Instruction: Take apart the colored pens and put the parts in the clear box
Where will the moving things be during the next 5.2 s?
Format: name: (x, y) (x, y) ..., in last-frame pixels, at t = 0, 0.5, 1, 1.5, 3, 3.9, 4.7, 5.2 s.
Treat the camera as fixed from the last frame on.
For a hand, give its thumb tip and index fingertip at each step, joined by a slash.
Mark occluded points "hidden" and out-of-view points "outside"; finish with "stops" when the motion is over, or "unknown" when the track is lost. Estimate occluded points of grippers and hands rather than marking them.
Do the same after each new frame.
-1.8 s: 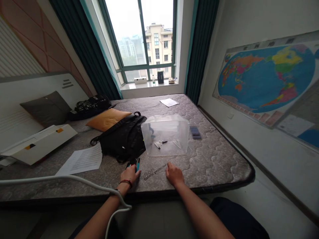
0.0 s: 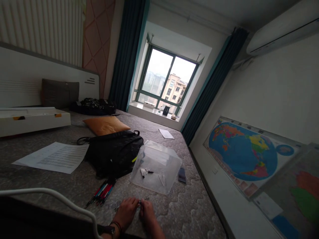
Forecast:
right hand: (141, 206)/(138, 205) (140, 199)/(137, 207) unknown

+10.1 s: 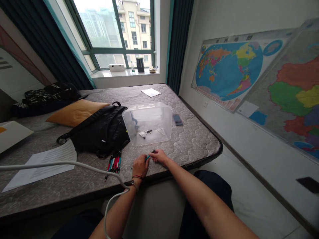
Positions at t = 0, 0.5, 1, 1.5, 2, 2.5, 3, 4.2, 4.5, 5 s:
black pen tip with refill: hidden (156, 150) (159, 148) (155, 151) (157, 129) stops
left hand: (149, 158)/(147, 158) (148, 158)/(147, 161) (146, 157)/(146, 157) (145, 157)/(145, 156) (144, 157)/(145, 156) (146, 158)/(147, 158) (147, 158)/(149, 159) (147, 158)/(149, 158) (146, 157)/(147, 158) (142, 156)/(144, 157)
right hand: (149, 154)/(152, 157) (152, 152)/(153, 154) (157, 146)/(158, 149) (152, 153)/(153, 151) (152, 142)/(153, 145) (150, 151)/(151, 151) (149, 153)/(151, 153) (148, 153)/(149, 155) (155, 141)/(156, 142) (148, 154)/(149, 157)

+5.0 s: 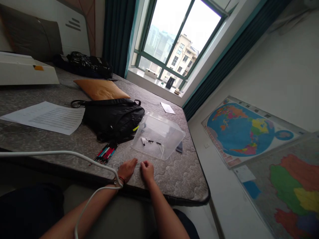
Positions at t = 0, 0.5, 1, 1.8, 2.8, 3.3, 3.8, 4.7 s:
teal pen barrel: hidden (129, 161) (137, 162) stops
left hand: (137, 161)/(137, 163) (126, 152)/(128, 155) (134, 156)/(134, 160) (138, 159)/(134, 162) (136, 156)/(133, 165) (137, 158)/(133, 166) (136, 156)/(131, 164) (137, 155)/(132, 164)
right hand: (141, 163)/(141, 166) (127, 165)/(127, 169) (145, 158)/(140, 160) (144, 161)/(143, 167) stops

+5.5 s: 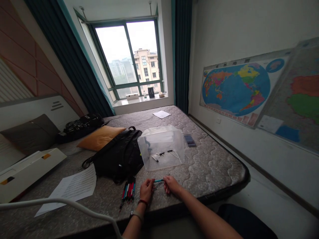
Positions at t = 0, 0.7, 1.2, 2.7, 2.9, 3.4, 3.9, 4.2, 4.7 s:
teal pen barrel: (159, 181) (157, 181) (157, 181) (156, 178) (158, 180) (160, 182) (163, 178) (162, 179) (169, 163)
left hand: (154, 179)/(153, 185) (151, 175)/(152, 185) (152, 176)/(152, 185) (153, 177)/(152, 185) (155, 179)/(153, 187) (158, 182)/(157, 186) (159, 182)/(158, 184) (158, 181)/(157, 182) (155, 178)/(155, 178)
right hand: (164, 177)/(164, 183) (162, 178)/(163, 181) (162, 179)/(163, 180) (161, 178)/(161, 181) (161, 179)/(162, 181) (162, 177)/(163, 179) (167, 173)/(167, 175) (166, 174)/(167, 177) (168, 175)/(170, 169)

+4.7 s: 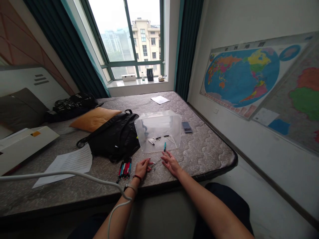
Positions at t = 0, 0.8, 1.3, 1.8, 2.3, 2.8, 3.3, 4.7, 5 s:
left hand: (151, 159)/(151, 159) (147, 159)/(147, 156) (151, 153)/(153, 151) (151, 143)/(148, 138) (152, 161)/(152, 158) (158, 163)/(157, 162) (155, 152)/(155, 150) (155, 145)/(155, 149) (146, 165)/(144, 169)
right hand: (164, 157)/(166, 152) (162, 161)/(162, 162) (173, 162)/(172, 160) stops

